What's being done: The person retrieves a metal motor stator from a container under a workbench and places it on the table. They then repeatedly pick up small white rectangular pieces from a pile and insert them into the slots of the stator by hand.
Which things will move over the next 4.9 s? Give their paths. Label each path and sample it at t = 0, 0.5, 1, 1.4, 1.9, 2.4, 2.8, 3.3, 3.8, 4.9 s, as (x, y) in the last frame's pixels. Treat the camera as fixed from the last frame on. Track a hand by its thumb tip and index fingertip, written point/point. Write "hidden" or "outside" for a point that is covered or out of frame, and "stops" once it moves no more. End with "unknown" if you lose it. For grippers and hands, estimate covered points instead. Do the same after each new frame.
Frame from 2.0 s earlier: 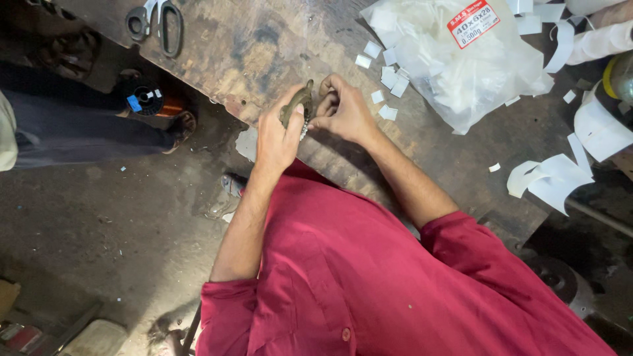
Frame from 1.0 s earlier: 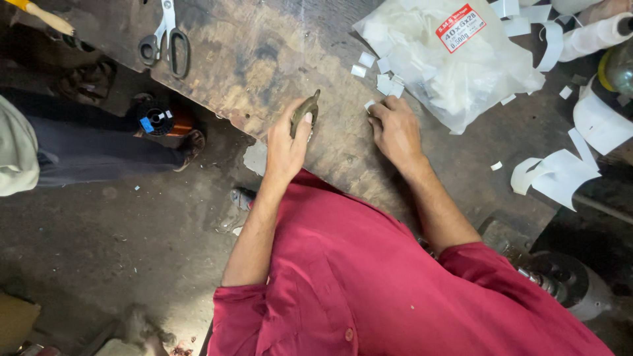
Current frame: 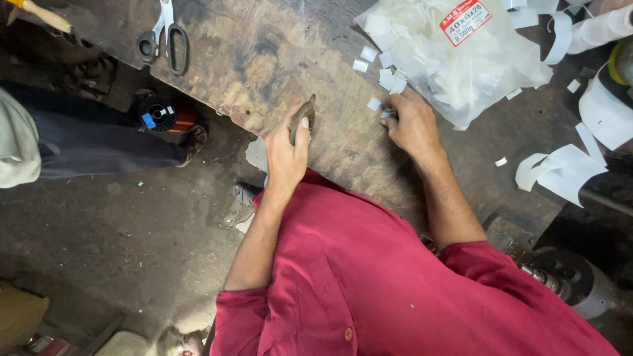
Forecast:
small white insulation piece: (387, 114) (376, 120) (310, 137) (310, 133) (307, 130) (306, 132) (306, 133) (304, 135) hidden hidden
small white insulation piece: (374, 104) (374, 104) (374, 104) (374, 104) (374, 104) (374, 104) (374, 104) (374, 104) (374, 104) (330, 122)
left hand: (302, 121)/(302, 104) (288, 114)/(291, 106) (292, 115)/(294, 103) (289, 112)/(292, 102) (290, 110)/(293, 99) (290, 111)/(293, 100) (286, 111)/(289, 105) (289, 115)/(292, 104) (289, 113)/(292, 100) (297, 116)/(298, 97)
right hand: (386, 120)/(387, 106) (376, 124)/(378, 115) (316, 142)/(316, 138) (317, 135)/(321, 134) (311, 133)/(314, 133) (315, 139)/(315, 134) (311, 137)/(314, 133) (313, 138)/(311, 132) (311, 131)/(315, 109) (362, 109)/(363, 104)

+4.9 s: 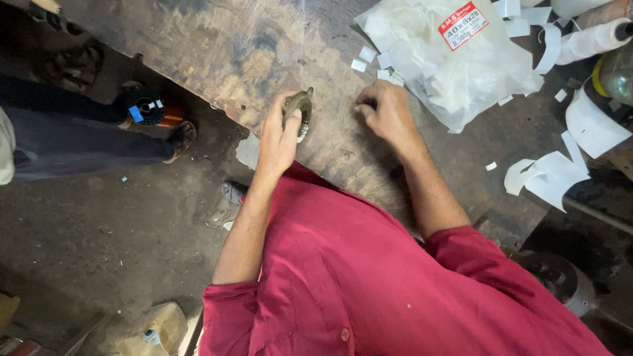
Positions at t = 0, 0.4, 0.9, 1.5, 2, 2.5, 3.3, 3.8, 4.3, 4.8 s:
metal motor stator: (299, 112) (298, 107) (300, 108) (298, 105) (297, 105) (295, 102) (318, 105) (320, 116) stops
small white insulation piece: (327, 121) (310, 127) (311, 128) (310, 120) (310, 122) (309, 121) hidden hidden hidden hidden
left hand: (295, 112)/(296, 93) (298, 107)/(298, 93) (299, 110)/(298, 93) (292, 99)/(296, 90) (292, 98)/(295, 90) (293, 102)/(295, 96) (322, 114)/(316, 92) (319, 125)/(312, 108) stops
right hand: (359, 109)/(360, 103) (316, 134)/(315, 124) (313, 127)/(316, 128) (313, 121)/(318, 121) (316, 131)/(316, 123) (314, 122)/(319, 108) (318, 110)/(317, 84) (329, 114)/(331, 93) stops

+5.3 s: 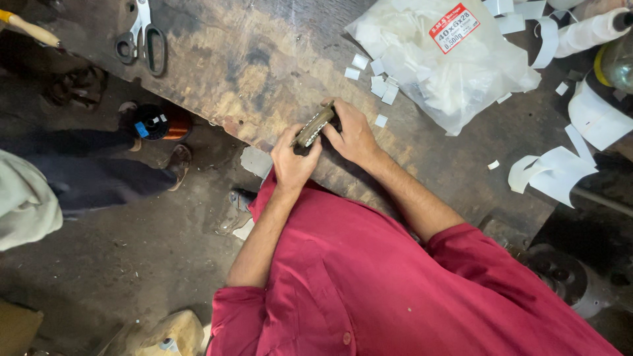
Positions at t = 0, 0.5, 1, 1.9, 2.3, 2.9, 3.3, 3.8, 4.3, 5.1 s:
metal motor stator: (315, 127) (315, 127) (309, 125) (297, 127) (294, 127) (288, 131) (290, 134) (285, 132) (281, 133) (286, 133)
small white insulation piece: hidden hidden (386, 98) (306, 142) (308, 140) (303, 142) (303, 146) (299, 145) (294, 146) hidden
left hand: (317, 138)/(304, 125) (318, 137)/(307, 122) (318, 137)/(306, 118) (297, 134)/(292, 117) (292, 137)/(286, 118) (282, 139)/(278, 123) (284, 141)/(282, 125) (277, 141)/(274, 125) (274, 142)/(266, 125) (282, 147)/(276, 129)
right hand: (325, 125)/(326, 104) (369, 108)/(370, 92) (386, 105)/(385, 95) (311, 150)/(312, 143) (316, 141)/(316, 139) (307, 141)/(313, 142) (308, 149)/(310, 145) (307, 151)/(304, 144) (302, 150)/(301, 141) (303, 136)/(305, 119)

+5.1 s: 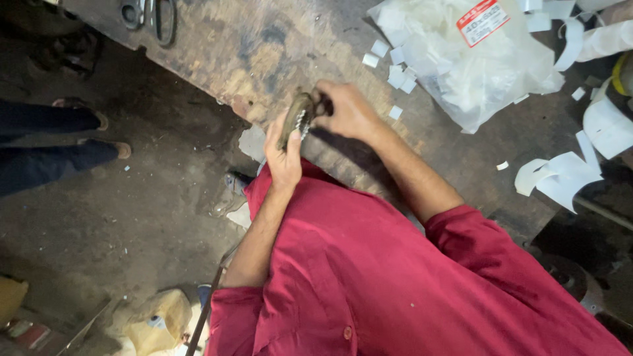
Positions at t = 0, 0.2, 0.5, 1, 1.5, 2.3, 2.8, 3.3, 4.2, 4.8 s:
metal motor stator: (299, 117) (300, 116) (304, 102) (309, 94) (306, 108) (295, 112) (293, 114) (293, 115) (302, 113) (303, 103)
small white insulation piece: hidden hidden hidden (402, 97) (317, 126) (311, 128) (309, 131) (307, 133) hidden hidden
left hand: (294, 131)/(289, 111) (299, 129)/(292, 109) (305, 110)/(299, 90) (311, 99)/(307, 78) (307, 114)/(303, 97) (291, 113)/(291, 98) (289, 117)/(287, 101) (293, 118)/(291, 101) (305, 122)/(301, 101) (305, 105)/(302, 88)
right hand: (316, 121)/(319, 104) (369, 85)/(374, 79) (412, 87)/(418, 79) (405, 98)/(407, 90) (323, 132)/(323, 125) (317, 130)/(321, 131) (315, 140)/(317, 130) (313, 137)/(311, 132) (340, 107)/(348, 96) (406, 97)/(410, 89)

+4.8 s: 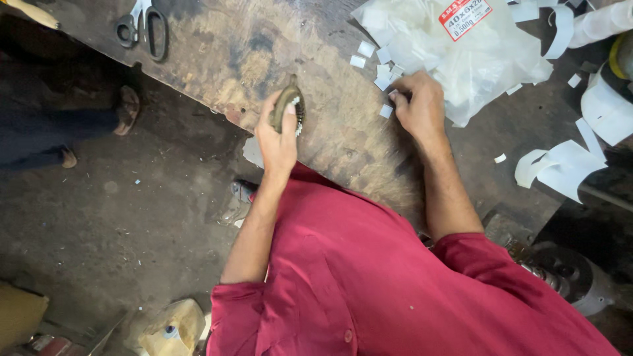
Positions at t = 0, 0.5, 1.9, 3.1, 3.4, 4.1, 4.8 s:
metal motor stator: (288, 107) (289, 116) (284, 121) (294, 118) (299, 118) (290, 115) (293, 115)
small white insulation piece: (393, 94) (308, 132) (302, 136) hidden hidden hidden hidden
small white insulation piece: hidden hidden hidden hidden hidden (371, 104) (307, 130)
left hand: (290, 109)/(286, 92) (289, 117)/(282, 102) (283, 120)/(278, 107) (292, 126)/(288, 108) (303, 121)/(299, 104) (290, 110)/(290, 98) (297, 114)/(292, 102)
right hand: (393, 95)/(395, 86) (315, 139)/(315, 130) (307, 139)/(306, 132) (304, 133)/(304, 98) (363, 89)/(365, 74) (377, 106)/(375, 99) (312, 134)/(313, 133)

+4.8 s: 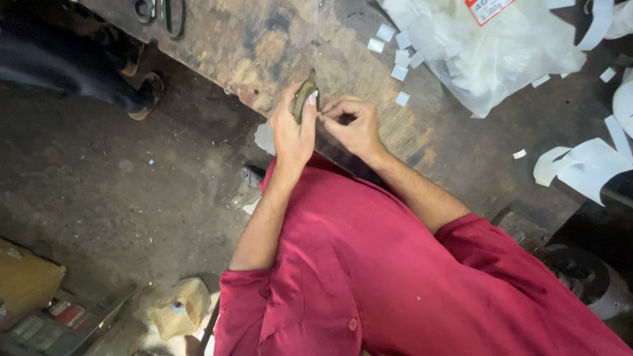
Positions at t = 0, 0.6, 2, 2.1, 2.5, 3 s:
small white insulation piece: (400, 72) (400, 72) (400, 72) (400, 72) (397, 71) (378, 56)
right hand: (324, 119)/(325, 118) (321, 112)/(328, 114) (318, 113)/(329, 95) (326, 111)/(336, 96) (401, 78)/(406, 70) (388, 52)/(391, 42)

